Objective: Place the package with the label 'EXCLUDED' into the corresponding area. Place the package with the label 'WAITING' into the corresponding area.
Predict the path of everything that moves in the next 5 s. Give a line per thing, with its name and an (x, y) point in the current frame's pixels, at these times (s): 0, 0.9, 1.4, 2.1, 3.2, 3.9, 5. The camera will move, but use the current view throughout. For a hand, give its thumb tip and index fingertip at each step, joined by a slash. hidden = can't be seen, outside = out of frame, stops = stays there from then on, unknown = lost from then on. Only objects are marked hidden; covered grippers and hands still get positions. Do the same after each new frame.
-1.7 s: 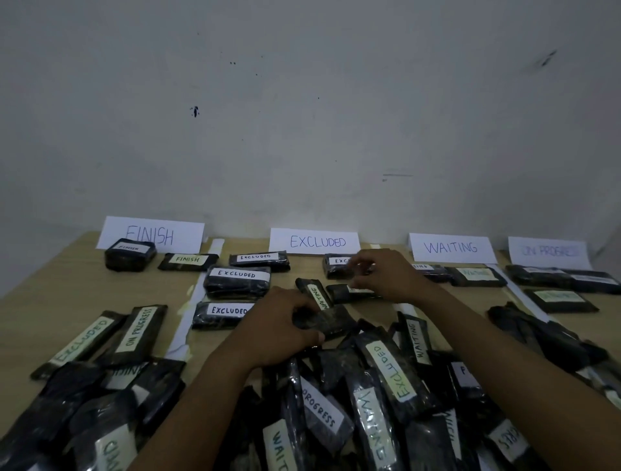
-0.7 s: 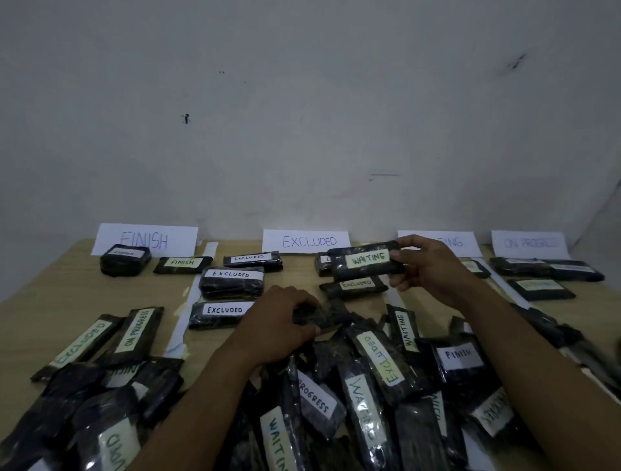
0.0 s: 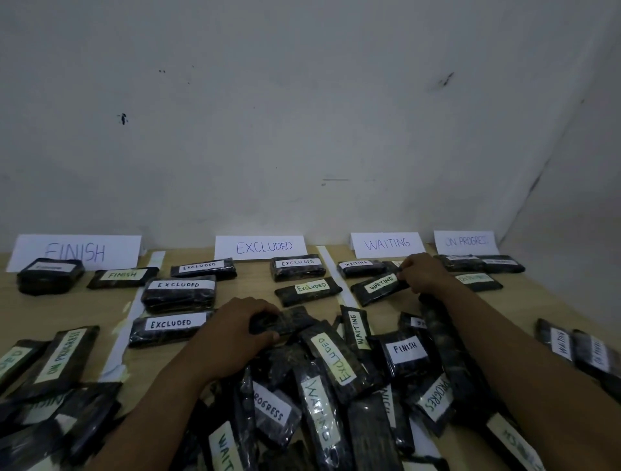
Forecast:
black packet with pale green WAITING label: (286, 321) (283, 300) (281, 292) (336, 265) (425, 287) stops
slim black packet with pale green EXCLUDED label: hidden (256, 331) (256, 331) (256, 331) (256, 331) (261, 319) (278, 313)
left hand: (280, 330)/(285, 307) (246, 271)/(269, 290) (283, 319)/(274, 291) (292, 305)/(286, 298) (385, 348)/(378, 335) (273, 330)/(246, 317) (269, 313)/(275, 304)
right hand: (402, 274)/(403, 278) (302, 293)/(294, 278) (298, 309)/(296, 274) (368, 272)/(374, 253) (442, 272)/(449, 275) (293, 341)/(293, 326) (313, 327)/(312, 306)

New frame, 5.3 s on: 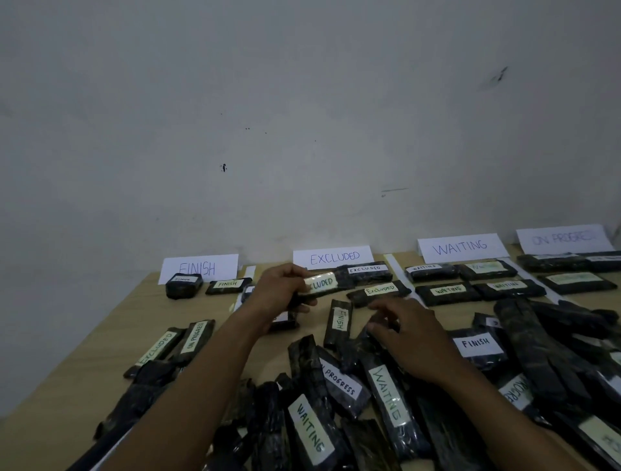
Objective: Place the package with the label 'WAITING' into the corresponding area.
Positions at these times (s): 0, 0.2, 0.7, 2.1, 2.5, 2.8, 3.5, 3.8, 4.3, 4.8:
slim black packet with pale green EXCLUDED label: (322, 283) (316, 268) (322, 296) hidden (323, 296) stops
small black packet with FINISH label: (339, 322) (339, 322) (339, 322) (300, 302) (201, 293) (213, 293) (219, 302) stops
black packet with pale green ON PROGRESS label: (195, 339) (195, 339) (195, 339) (195, 339) (195, 339) (195, 339) (195, 339) (192, 339) (200, 313) (295, 321)
left hand: (306, 287)/(310, 277) (306, 270)/(307, 261) (314, 291)/(313, 291) (271, 301)/(281, 297) (175, 300)/(171, 294) (191, 294)/(185, 293) (196, 306)/(190, 306) (199, 316)/(180, 326) (196, 312)/(196, 308) (264, 329)/(289, 312)
right hand: (368, 321)/(365, 303) (363, 326)/(361, 314) (363, 330)/(360, 318) (354, 324)/(353, 306) (268, 344)/(272, 331) (274, 348)/(274, 337) (274, 349)/(274, 338) (274, 349)/(274, 338) (272, 338)/(272, 326) (315, 305)/(314, 290)

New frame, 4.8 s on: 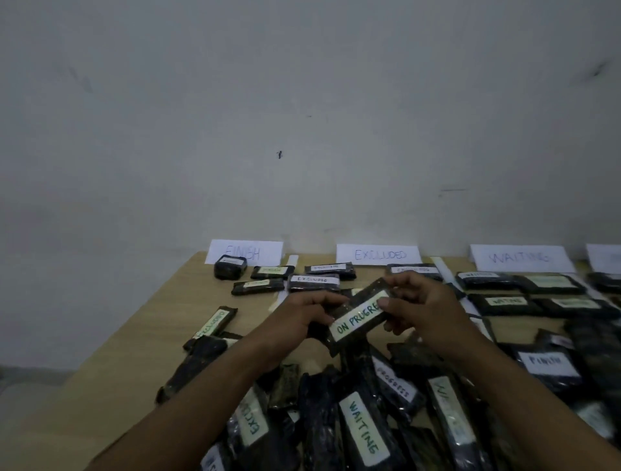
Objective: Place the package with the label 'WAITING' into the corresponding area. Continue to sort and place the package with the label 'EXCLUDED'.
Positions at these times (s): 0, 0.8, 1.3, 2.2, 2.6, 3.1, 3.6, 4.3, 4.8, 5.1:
black packet with pale green ON PROGRESS label: (359, 315) outside outside outside stops
black packet with white WAITING label: hidden outside outside outside outside outside (534, 321) (533, 331) stops
left hand: (323, 319)/(350, 305) outside outside outside outside (563, 342)/(561, 329) (511, 309)/(512, 320) (545, 347)/(532, 328) (541, 348)/(532, 330) (550, 347)/(531, 330)
right hand: (380, 301)/(380, 286) outside outside outside outside outside (559, 317)/(545, 305) (597, 301)/(572, 290) outside outside

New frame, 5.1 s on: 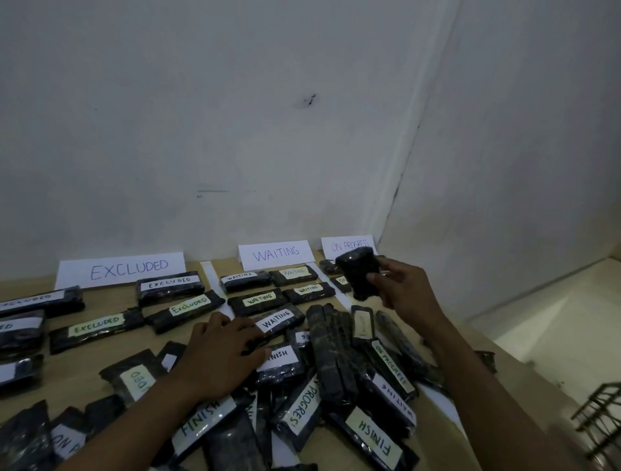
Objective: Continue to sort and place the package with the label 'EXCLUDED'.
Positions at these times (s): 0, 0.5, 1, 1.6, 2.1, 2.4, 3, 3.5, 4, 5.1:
thick black packet with white EXCLUDED label: (360, 271) (331, 283) (315, 287) (191, 279) (212, 282) (191, 313) (185, 322) (179, 320) stops
black packet with pale green WAITING label: (228, 345) (228, 345) (228, 345) (228, 345) (228, 345) (228, 345) (228, 345) (228, 345) (227, 355) (359, 282)
long black packet with no visible label: (329, 352) (329, 352) (329, 352) (329, 352) (329, 352) (329, 352) (329, 352) (329, 352) (329, 352) (322, 319)
left hand: (268, 345)/(268, 326) (270, 344)/(268, 331) (261, 325)/(265, 326) (164, 293)/(172, 285) (166, 349)/(165, 339) (161, 358)/(174, 353) (162, 305)/(172, 304) (164, 298)/(175, 297) (177, 312)/(183, 308) (343, 331)/(319, 285)
right hand: (371, 276)/(366, 254) (332, 312)/(347, 281) (316, 296)/(325, 259) (203, 306)/(238, 239) (224, 300)/(225, 269) (208, 324)/(203, 295) (202, 325)/(186, 299) (197, 323)/(188, 305) (203, 352)/(202, 316) (375, 285)/(376, 278)

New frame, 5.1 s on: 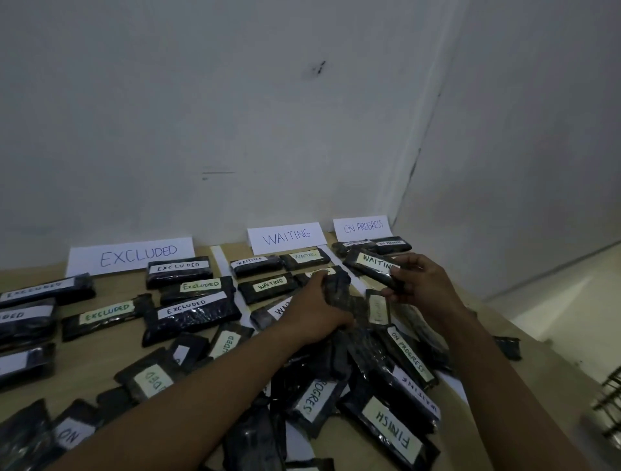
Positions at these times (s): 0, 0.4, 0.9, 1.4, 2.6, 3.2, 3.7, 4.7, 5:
black packet with pale green WAITING label: (375, 266) (351, 271) (343, 292) (350, 297) (339, 295) stops
long black packet with no visible label: (335, 306) (256, 324) (252, 338) (253, 336) (269, 339) (268, 337) (269, 345) (291, 324) (283, 323)
black packet with pale green ON PROGRESS label: (408, 353) (408, 353) (408, 353) (408, 353) (410, 356) (417, 273) (390, 274) (383, 278) (383, 278)
left hand: (358, 319)/(331, 270) (285, 303)/(284, 270) (279, 315)/(275, 285) (279, 317)/(276, 285) (293, 340)/(295, 289) (290, 334)/(291, 292) (290, 333)/(290, 291) (322, 335)/(323, 285) (413, 326)/(413, 293)
right hand: (391, 270)/(393, 262) (367, 269)/(367, 259) (358, 280)/(347, 278) (364, 284)/(351, 283) (391, 346)/(401, 319) (420, 271)/(412, 259) (396, 267)/(406, 263) (427, 284)/(433, 279) (448, 316)/(468, 311)

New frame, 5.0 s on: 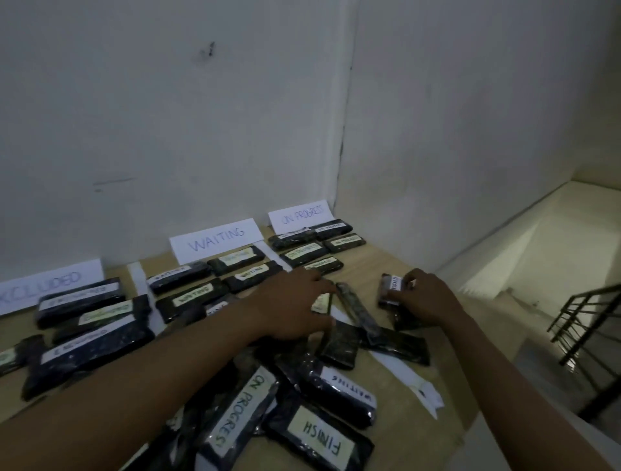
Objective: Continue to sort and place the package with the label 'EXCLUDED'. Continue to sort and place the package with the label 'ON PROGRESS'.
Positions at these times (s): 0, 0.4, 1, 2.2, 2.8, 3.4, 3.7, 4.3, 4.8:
long black packet with no visible label: (213, 335) (201, 336) (181, 337) stops
small packet with white ON PROGRESS label: (393, 289) (398, 270) (372, 246) (359, 256) (359, 256) hidden hidden hidden hidden
long thin packet with EXCLUDED label: (358, 311) (360, 325) (336, 317) (254, 294) outside outside outside outside outside
left hand: (338, 314)/(339, 278) (371, 321)/(358, 302) (334, 305)/(341, 301) (247, 259)/(240, 246) outside outside outside outside outside
right hand: (382, 293)/(404, 285) (392, 278)/(401, 266) (368, 250)/(386, 238) (296, 310)/(294, 293) (137, 444)/(173, 365) (140, 437)/(172, 370) stops

